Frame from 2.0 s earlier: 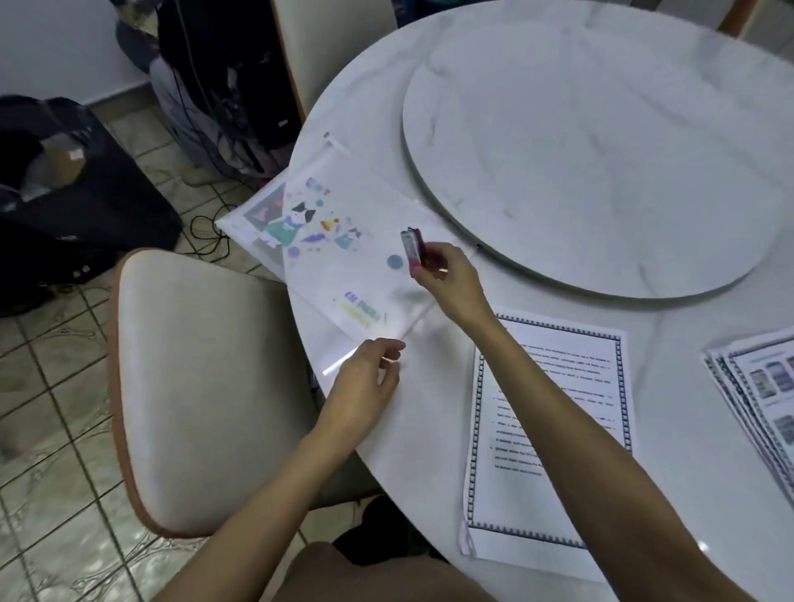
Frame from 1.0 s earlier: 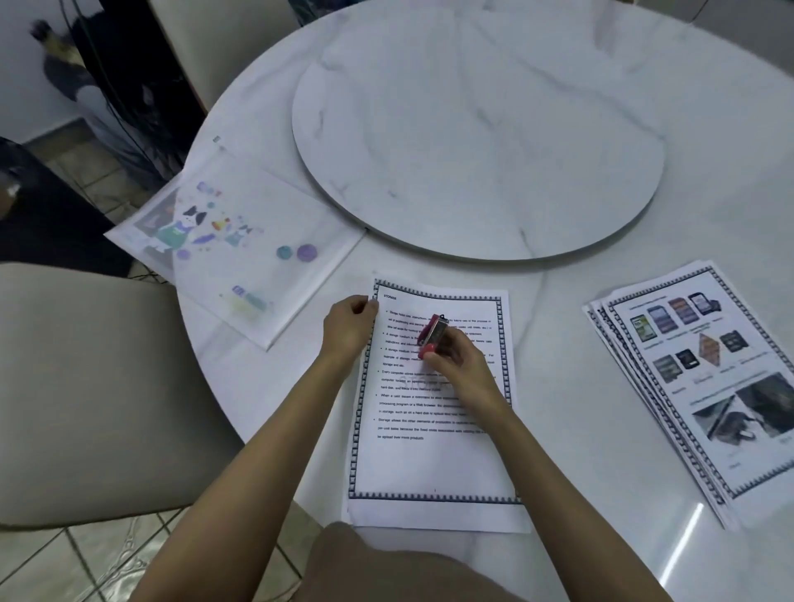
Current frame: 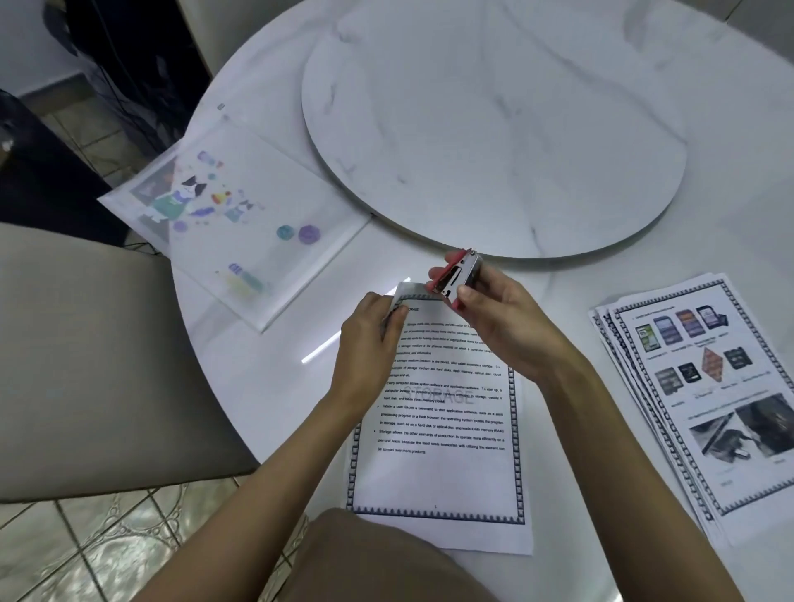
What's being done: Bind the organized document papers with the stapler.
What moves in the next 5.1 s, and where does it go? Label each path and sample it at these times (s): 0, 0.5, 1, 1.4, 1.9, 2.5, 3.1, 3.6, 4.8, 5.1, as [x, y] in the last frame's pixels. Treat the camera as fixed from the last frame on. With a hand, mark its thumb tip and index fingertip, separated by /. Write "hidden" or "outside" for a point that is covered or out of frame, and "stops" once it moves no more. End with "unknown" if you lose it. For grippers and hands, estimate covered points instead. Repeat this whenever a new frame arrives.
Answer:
small red stapler: [457, 277] [439, 282] [434, 292] [429, 294] [432, 287] [432, 290] [433, 284] [479, 294] [489, 300] [489, 300]
stack of printed text pages: [442, 410] [441, 415] [441, 421] [440, 426] [441, 423] [437, 423] [438, 429] [438, 429] [449, 433] [449, 433]
left hand: [403, 303]/[403, 321] [411, 312]/[416, 318] [411, 310]/[417, 319] [410, 311]/[415, 321] [415, 307]/[423, 314] [408, 328]/[406, 350] [406, 327]/[403, 350] [385, 341]/[380, 308] [454, 390]/[460, 345] [556, 414]/[554, 375]
right hand: [454, 287]/[441, 259] [430, 294]/[427, 262] [427, 298]/[420, 283] [421, 325]/[417, 287] [421, 316]/[418, 276] [418, 316]/[419, 286] [419, 308]/[421, 280] [461, 313]/[477, 279] [566, 355]/[580, 323] [680, 372]/[696, 343]

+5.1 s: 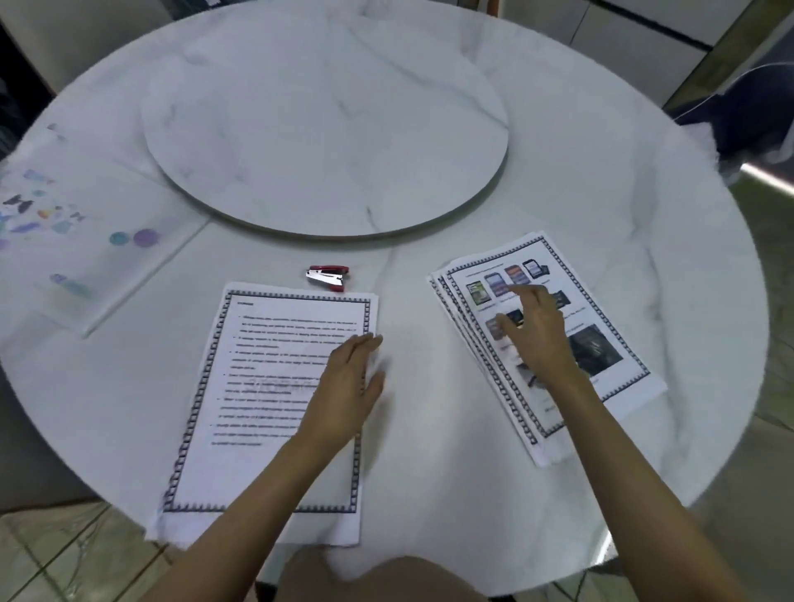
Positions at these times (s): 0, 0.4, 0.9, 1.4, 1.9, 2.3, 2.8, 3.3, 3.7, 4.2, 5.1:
stack of pages with memory card pictures: [546, 338] [536, 338] [521, 358] [518, 376] [513, 390] [551, 279] [538, 312] [536, 306] [545, 297] [538, 292] [342, 393]
left hand: [382, 367]/[381, 333] [479, 343]/[454, 326] [469, 332]/[457, 335] [466, 334]/[452, 330] [468, 335]/[461, 328] [494, 244]/[471, 218] [500, 310]/[458, 277] [493, 325]/[463, 305] [479, 332]/[461, 305] [450, 338]/[453, 334] [248, 257]/[242, 277]
right hand: [500, 316]/[512, 289] [577, 300]/[601, 285] [568, 312]/[569, 313] [556, 346]/[589, 328] [563, 351]/[563, 345] [651, 281]/[658, 290] [626, 327]/[620, 310] [603, 340]/[607, 334] [617, 329]/[626, 325] [598, 342]/[603, 336] [395, 410]/[391, 403]

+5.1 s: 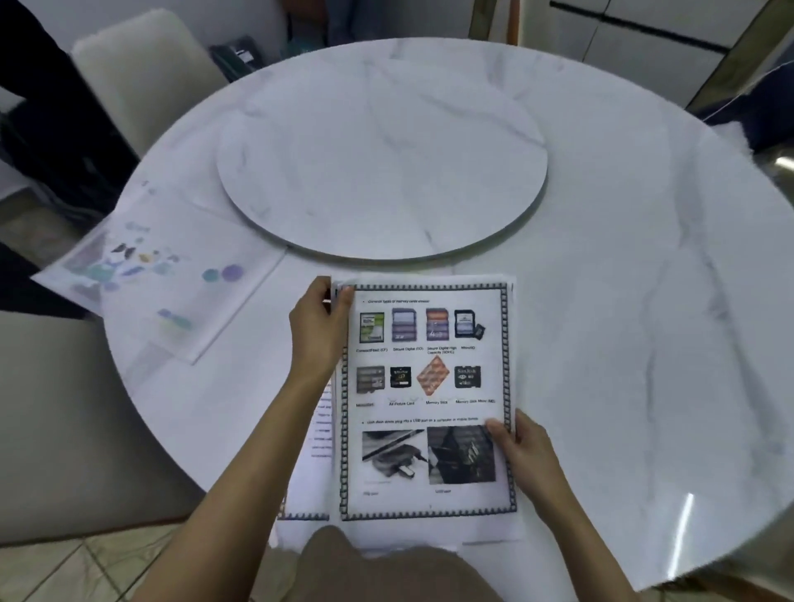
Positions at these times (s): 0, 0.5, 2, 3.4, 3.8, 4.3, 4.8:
small red stapler: [399, 297] [399, 297] [350, 289] [318, 296] [315, 305] [312, 305] [318, 296]
stack of pages with memory card pictures: [428, 403] [407, 418] [389, 412] [377, 410] [377, 410] [385, 414] [386, 416]
left hand: [346, 282]/[341, 300] [339, 309]/[339, 316] [333, 306]/[338, 306] [319, 332]/[318, 339] [315, 331]/[318, 336] [317, 332]/[317, 348] [320, 331]/[322, 339]
right hand: [484, 416]/[477, 410] [448, 315]/[451, 304] [349, 313]/[348, 290] [331, 329]/[325, 303] [329, 333]/[331, 311] [326, 332]/[330, 315] [333, 326]/[328, 303]

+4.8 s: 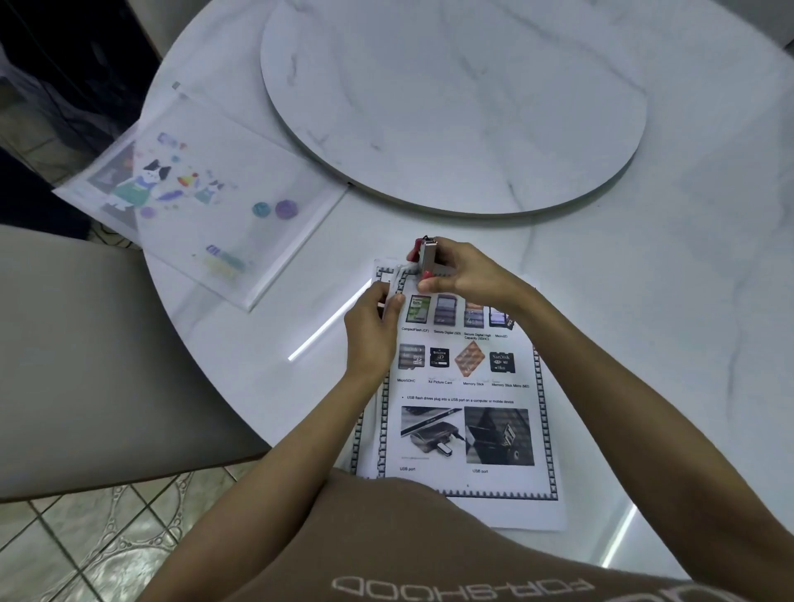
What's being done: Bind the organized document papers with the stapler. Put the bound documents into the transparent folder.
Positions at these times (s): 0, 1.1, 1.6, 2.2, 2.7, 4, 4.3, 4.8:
small red stapler: [426, 257] [604, 346] [609, 349] stops
stack of pages with memory card pictures: [469, 390] [456, 384] [448, 383] [492, 296] [500, 280] [461, 353] stops
transparent zip folder with cartoon print: [205, 196] [205, 196] [205, 196] [205, 196] [205, 196] [205, 196] [205, 196] [188, 208]
left hand: [398, 290]/[400, 299] [371, 358]/[363, 332] [384, 353]/[375, 350] [436, 274]/[436, 261] [425, 311]/[424, 295] [164, 269]/[156, 265] [164, 250]/[152, 249] [149, 250]/[111, 233]
right hand: [415, 286]/[409, 259] [603, 354]/[626, 341] [519, 361]/[533, 352] [579, 293]/[587, 268] [550, 340]/[560, 319] [318, 261]/[311, 235] [278, 271]/[273, 254] [243, 300]/[241, 283]

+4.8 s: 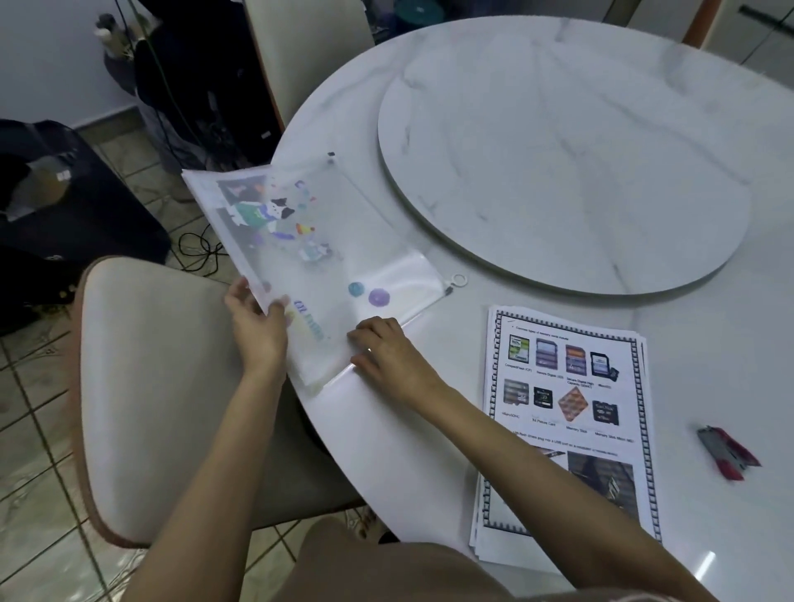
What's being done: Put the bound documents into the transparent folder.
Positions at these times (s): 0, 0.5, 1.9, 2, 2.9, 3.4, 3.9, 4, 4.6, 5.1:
stack of pages with memory card pictures: [568, 434] [568, 434] [568, 434] [568, 434] [558, 433] [558, 447] [749, 421] [714, 422] [634, 453] [611, 447]
transparent zip folder with cartoon print: [316, 263] [298, 288] [425, 412] [425, 413] [433, 413] [432, 410] [441, 415] [447, 411] [469, 418] [497, 429]
left hand: [280, 299]/[248, 281] [260, 319]/[210, 285] [451, 429]/[428, 383] [499, 441]/[467, 390] [519, 460]/[490, 408] [499, 446]/[496, 407] [510, 468]/[497, 414] [520, 475]/[502, 418] [566, 486]/[525, 416] [589, 504]/[558, 433]
right hand: [356, 355]/[352, 337] [379, 345]/[372, 333] [543, 446]/[531, 440] [546, 444]/[533, 435] [632, 444]/[652, 438] [631, 451]/[615, 437] outside [793, 485]/[773, 469] [716, 470]/[699, 449] [689, 453]/[668, 431]

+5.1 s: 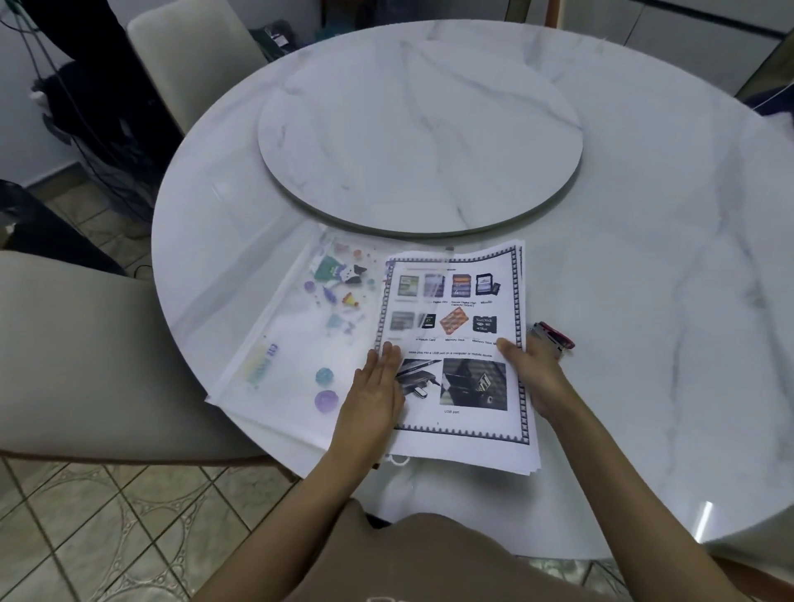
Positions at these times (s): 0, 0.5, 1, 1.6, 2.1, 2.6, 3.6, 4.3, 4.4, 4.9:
stack of pages with memory card pictures: [449, 351] [400, 341] [385, 349] [349, 351] [380, 359] [380, 359] [380, 359] [380, 359] [380, 359] [385, 318]
transparent zip folder with cartoon print: [329, 341] [348, 340] [349, 350] [352, 360] [363, 362] [367, 366] [383, 355] [383, 370] [385, 367] [377, 325]
left hand: [397, 382]/[395, 343] [423, 365]/[415, 334] [256, 326]/[264, 334] [271, 350]/[280, 346] [316, 370]/[313, 339] [424, 486]/[433, 469] [458, 449]/[446, 459] [459, 480]/[455, 480] [462, 481]/[458, 481] [427, 408]/[425, 387]
right hand: [498, 339]/[488, 327] [453, 331]/[447, 324] [433, 351]/[429, 341] [385, 353]/[389, 345] [496, 365]/[492, 354] [482, 418]/[475, 409] [469, 426]/[474, 446] [480, 279]/[478, 286] [483, 272]/[482, 279] [542, 326]/[549, 314]

